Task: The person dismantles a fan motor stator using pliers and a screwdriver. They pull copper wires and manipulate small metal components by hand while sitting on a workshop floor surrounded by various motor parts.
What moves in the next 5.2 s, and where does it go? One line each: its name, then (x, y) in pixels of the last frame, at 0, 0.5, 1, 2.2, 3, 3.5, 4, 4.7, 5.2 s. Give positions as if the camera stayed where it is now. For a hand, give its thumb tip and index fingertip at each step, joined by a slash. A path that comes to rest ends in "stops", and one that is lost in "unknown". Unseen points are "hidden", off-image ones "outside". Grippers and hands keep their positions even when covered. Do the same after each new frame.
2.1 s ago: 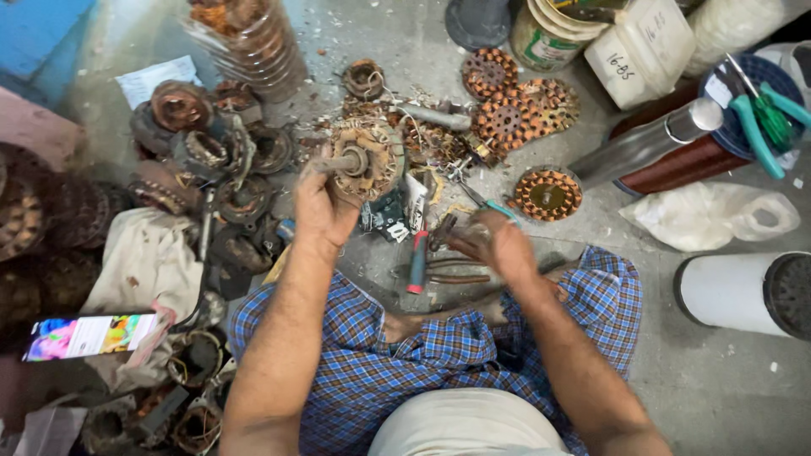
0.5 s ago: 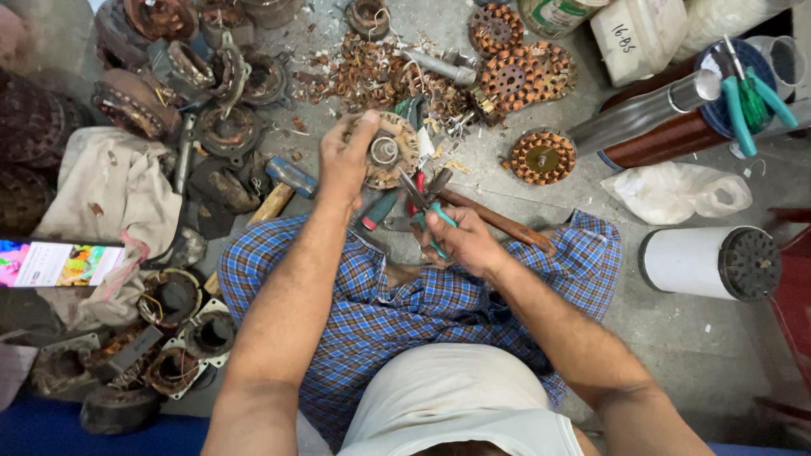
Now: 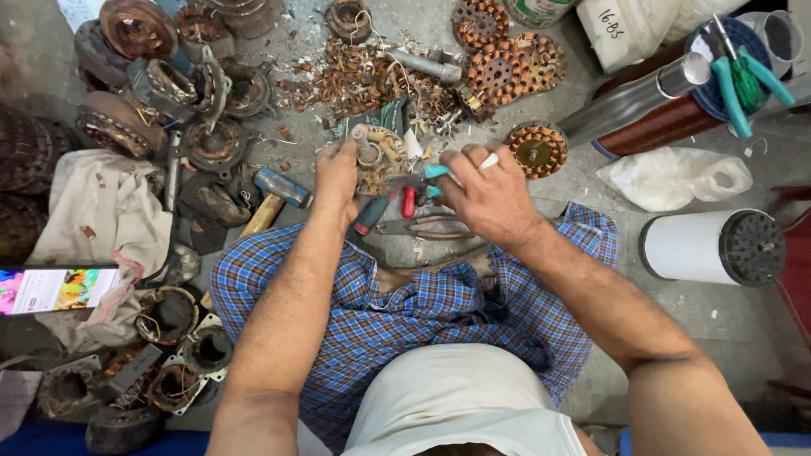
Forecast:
round fan motor stator with shaft: (375, 156) (375, 152) (376, 156) (376, 155) (376, 155) (380, 152) (388, 129) (374, 142) (388, 146)
teal-handled long-nose pliers: (431, 180) (435, 183) (417, 183) (524, 129) (418, 219) (412, 210) (440, 180) (452, 200) (425, 209)
left hand: (353, 133)/(368, 137) (354, 125)/(349, 137) (357, 136)/(374, 139) (361, 130)/(338, 135) (365, 124)/(350, 126) (364, 123)/(365, 118) (347, 115)/(382, 123) (345, 131)/(355, 106) (360, 144)/(362, 106)
right hand: (446, 201)/(448, 180) (436, 204)/(447, 182) (414, 196)/(399, 203) (510, 143)/(493, 151) (436, 210)/(418, 236) (406, 227)/(422, 232) (435, 201)/(457, 190) (454, 209)/(438, 222) (435, 205)/(424, 231)

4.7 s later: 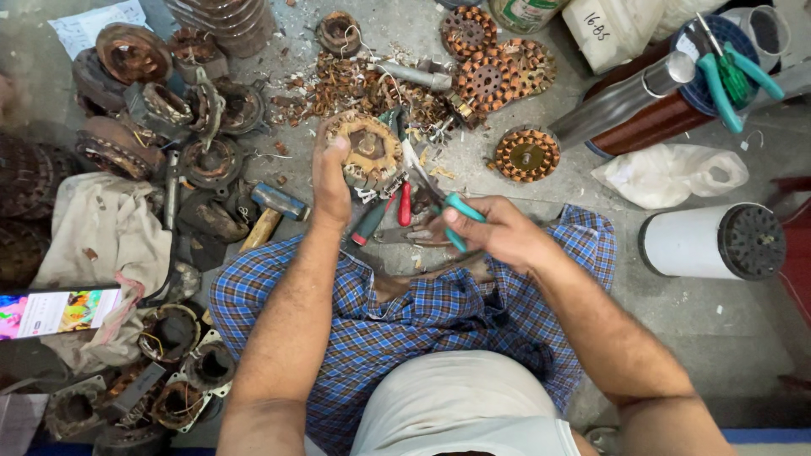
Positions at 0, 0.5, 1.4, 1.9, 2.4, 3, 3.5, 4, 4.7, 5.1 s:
round fan motor stator with shaft: (366, 152) (379, 155) (376, 161) (389, 172) (376, 160) (382, 211) stops
teal-handled long-nose pliers: (447, 205) (423, 215) (436, 188) (449, 220) (525, 155) (456, 194) (464, 198) hidden hidden (494, 193)
green and black printed packet: (390, 122) (390, 122) (390, 122) (390, 122) (390, 122) (394, 145) (376, 140) stops
small copper winding bundle: hidden hidden hidden hidden (536, 105) (433, 139) (418, 152) (426, 161) (414, 168) (319, 122)
left hand: (340, 142)/(349, 118) (354, 155)/(356, 117) (357, 152)/(359, 126) (363, 158)/(388, 138) (364, 137)/(342, 125) (419, 185)/(385, 112) (408, 161)/(407, 150) (408, 168)/(405, 155) (406, 169)/(406, 161) (333, 122)/(348, 122)
right hand: (449, 214)/(435, 227) (430, 211)/(421, 237) (434, 216)/(451, 189) (470, 208)/(464, 249) (533, 165)/(509, 187) (462, 200)/(446, 224) (459, 211)/(452, 214) (426, 176)/(440, 151) (420, 166)/(417, 188) (435, 213)/(431, 227)

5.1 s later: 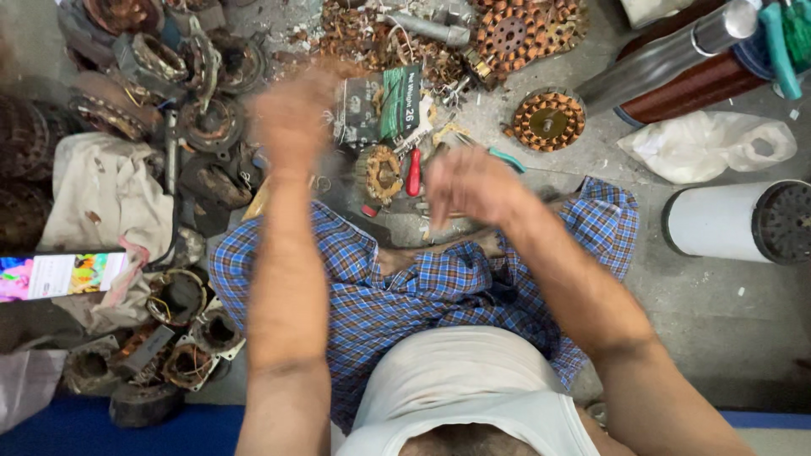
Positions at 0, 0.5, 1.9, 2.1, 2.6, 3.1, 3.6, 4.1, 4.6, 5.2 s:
round fan motor stator with shaft: (380, 172) (380, 172) (386, 157) (395, 130) (384, 134) (386, 148) (380, 140) (399, 143) (389, 152) (374, 222)
teal-handled long-nose pliers: (502, 157) (481, 148) (498, 135) (479, 165) (457, 177) (429, 204) (433, 186) (424, 195) (449, 175) (448, 176)
small copper winding bundle: (308, 70) outside hidden hidden hidden hidden hidden hidden hidden hidden
small copper winding bundle: hidden hidden hidden hidden hidden hidden hidden hidden (424, 127) (403, 139)
left hand: (323, 70)/(342, 70) outside (380, 121)/(339, 117) (355, 96)/(368, 109) (373, 131)/(370, 96) (396, 143)/(376, 99) (386, 123)/(364, 98) (351, 119)/(385, 115) (405, 134)/(373, 107) (419, 154)/(413, 138)
right hand: (436, 178)/(431, 192) (495, 158)/(500, 149) (481, 142)/(496, 141) (472, 179)/(469, 177) (455, 186)/(451, 207) (435, 196)/(425, 212) (419, 197)/(432, 189) (443, 169)/(429, 210) (449, 173)/(439, 199) (435, 182)/(438, 201)

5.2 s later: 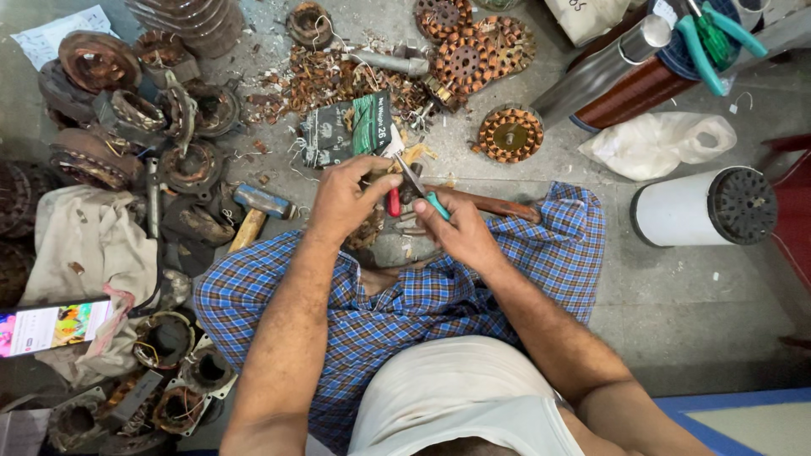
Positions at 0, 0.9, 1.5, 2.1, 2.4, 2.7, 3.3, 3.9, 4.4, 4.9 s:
teal-handled long-nose pliers: (430, 198) (485, 181) stops
small copper winding bundle: (384, 168) (390, 167) (396, 171) (391, 162) (393, 165) (392, 166) (397, 164) (378, 139) (367, 80) outside
left hand: (400, 180)/(393, 166) (389, 173)/(387, 164) (391, 175)/(386, 170) (384, 169)/(387, 173) (387, 169)/(383, 164) (389, 169)/(386, 162) (383, 168)/(382, 162) (364, 143)/(360, 136) (314, 125)/(318, 120) (267, 97)/(249, 90)
right hand: (418, 205)/(423, 223) (395, 167)/(400, 159) (403, 171)/(403, 168) (402, 161)/(405, 156) (407, 166)/(402, 163) (407, 175)/(406, 168) (414, 168)/(411, 160) (404, 171)/(408, 133) (383, 82)/(375, 79) outside

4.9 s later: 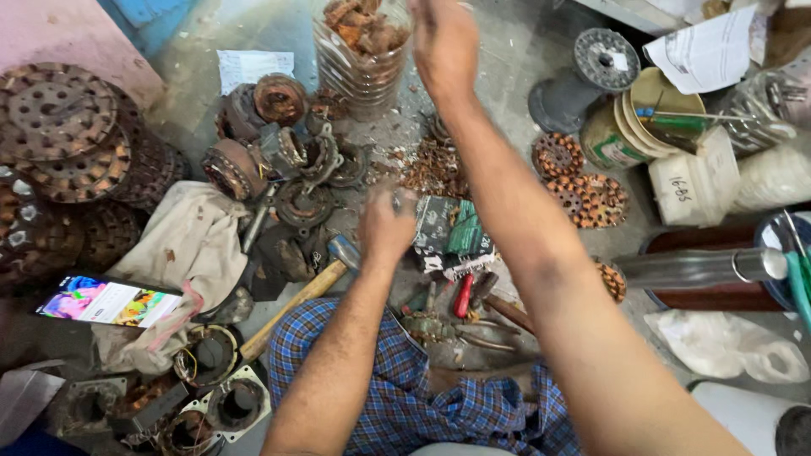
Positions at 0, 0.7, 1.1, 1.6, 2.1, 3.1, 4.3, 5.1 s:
round fan motor stator with shaft: (427, 326) (427, 331) (443, 335) (519, 298) (481, 279) (472, 293) (482, 301) (492, 310)
teal-handled long-nose pliers: (597, 355) (597, 355) (597, 355) (597, 355) (540, 296) (567, 319) (550, 333) (524, 357)
left hand: (409, 192)/(392, 178) (420, 336)/(420, 317) (463, 339)/(448, 317) (517, 337)/(496, 260) (450, 272)/(476, 263) (433, 253)/(481, 265) (439, 253)/(471, 251) (443, 258)/(477, 250)
right hand: (417, 0)/outside (467, 335)/(465, 319) (458, 344)/(465, 317) (565, 308)/(535, 314) (538, 309)/(553, 296) (567, 334)/(570, 321) (551, 355)/(564, 341) (528, 358)/(500, 374)

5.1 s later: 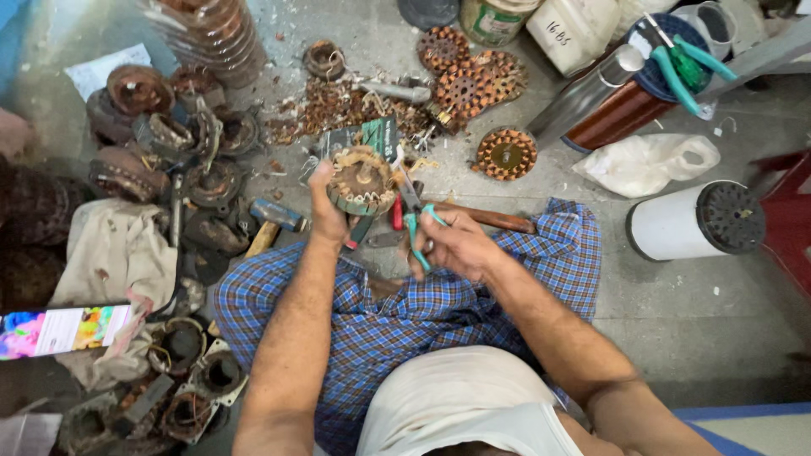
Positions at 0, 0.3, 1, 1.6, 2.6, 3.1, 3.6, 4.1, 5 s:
round fan motor stator with shaft: (361, 181) (366, 180) (394, 189) (389, 218) stops
teal-handled long-nose pliers: (416, 218) (431, 206) (466, 198) (444, 213) (434, 217) (443, 216) (453, 233) stops
small copper winding bundle: hidden hidden (452, 160) (391, 194) (398, 199) (404, 188) (426, 200) (442, 197) (437, 210)
left hand: (321, 163)/(363, 150) (330, 164)/(364, 152) (373, 178)/(376, 160) (401, 187)/(397, 179) (412, 195)/(408, 186) (409, 181)/(400, 181) (423, 203)/(420, 193) (436, 207)/(431, 194) (432, 219)/(438, 229)
right hand: (426, 220)/(410, 246) (426, 218)/(432, 215) (465, 197)/(453, 219) (436, 233)/(450, 221) (428, 235)/(443, 219) (437, 239)/(452, 233) (427, 207)/(432, 181) (457, 178)/(453, 196) (450, 228)/(438, 198)

